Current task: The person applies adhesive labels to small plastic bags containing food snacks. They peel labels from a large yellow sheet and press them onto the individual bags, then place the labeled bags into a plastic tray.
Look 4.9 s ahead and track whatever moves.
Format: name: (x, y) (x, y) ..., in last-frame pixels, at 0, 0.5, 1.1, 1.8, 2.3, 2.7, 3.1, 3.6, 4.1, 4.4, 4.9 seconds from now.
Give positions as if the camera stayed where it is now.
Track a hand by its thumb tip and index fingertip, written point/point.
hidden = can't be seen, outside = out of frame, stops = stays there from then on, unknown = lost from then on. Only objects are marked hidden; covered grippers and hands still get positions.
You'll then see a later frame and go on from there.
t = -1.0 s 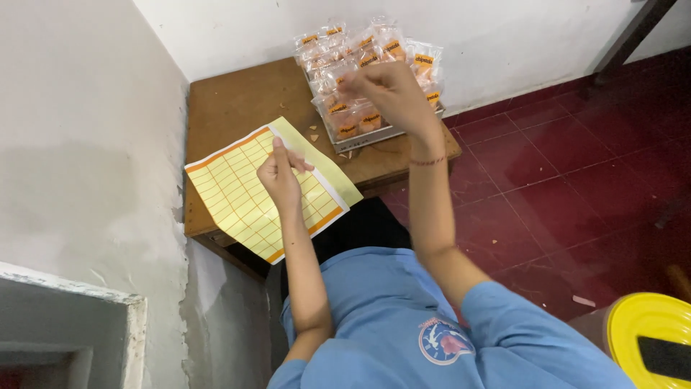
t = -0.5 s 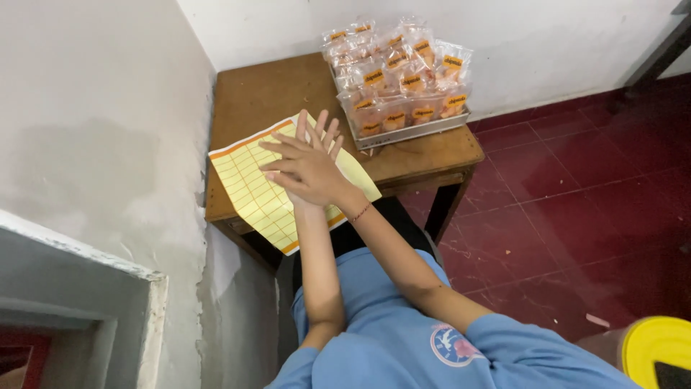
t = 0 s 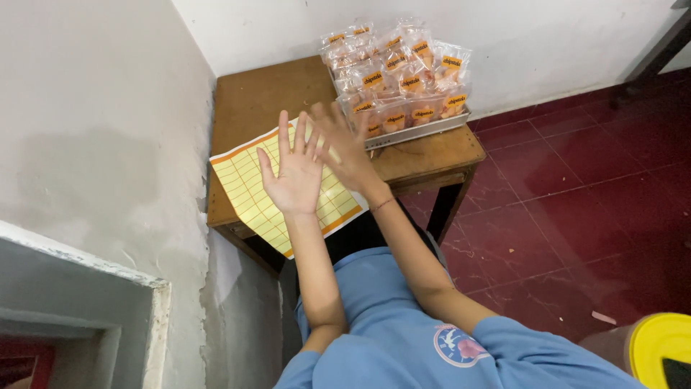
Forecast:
clear snack bag with orange label: (421, 51) (421, 51) (421, 51) (421, 51) (421, 51) (421, 51) (421, 51) (418, 58) (388, 41) (406, 50) (407, 52)
left hand: (257, 151)/(283, 116) (302, 139)/(323, 120) (349, 137)/(368, 128) (274, 147)/(284, 121) (312, 138)/(328, 118) (307, 140)/(324, 120) (305, 140)/(320, 121) (301, 142)/(317, 123) stops
right hand: (313, 147)/(306, 117) (428, 123)/(444, 102) (415, 112)/(433, 92) (378, 117)/(380, 95) (350, 67)/(346, 32) (373, 80)/(365, 70) (386, 57)/(380, 58) (430, 51)/(416, 50) (391, 15)/(384, 19) (428, 41)/(409, 37) (410, 61)/(398, 58)

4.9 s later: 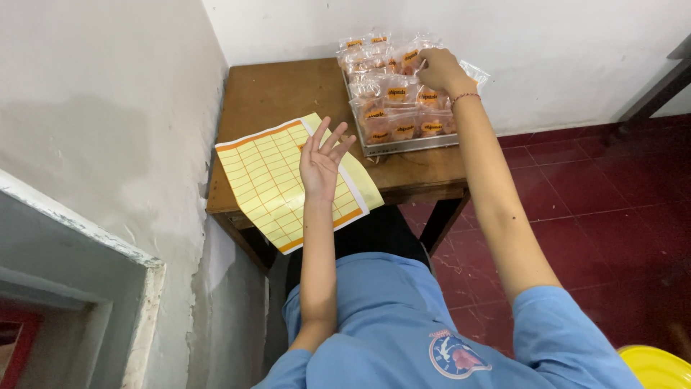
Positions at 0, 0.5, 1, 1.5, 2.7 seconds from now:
clear snack bag with orange label: (474, 80) (474, 80) (452, 84) (445, 79) (448, 72)
right hand: (426, 74)/(414, 70) (465, 48)/(476, 35) (450, 63)/(459, 53) (436, 49)/(428, 58) (442, 43)/(437, 59)

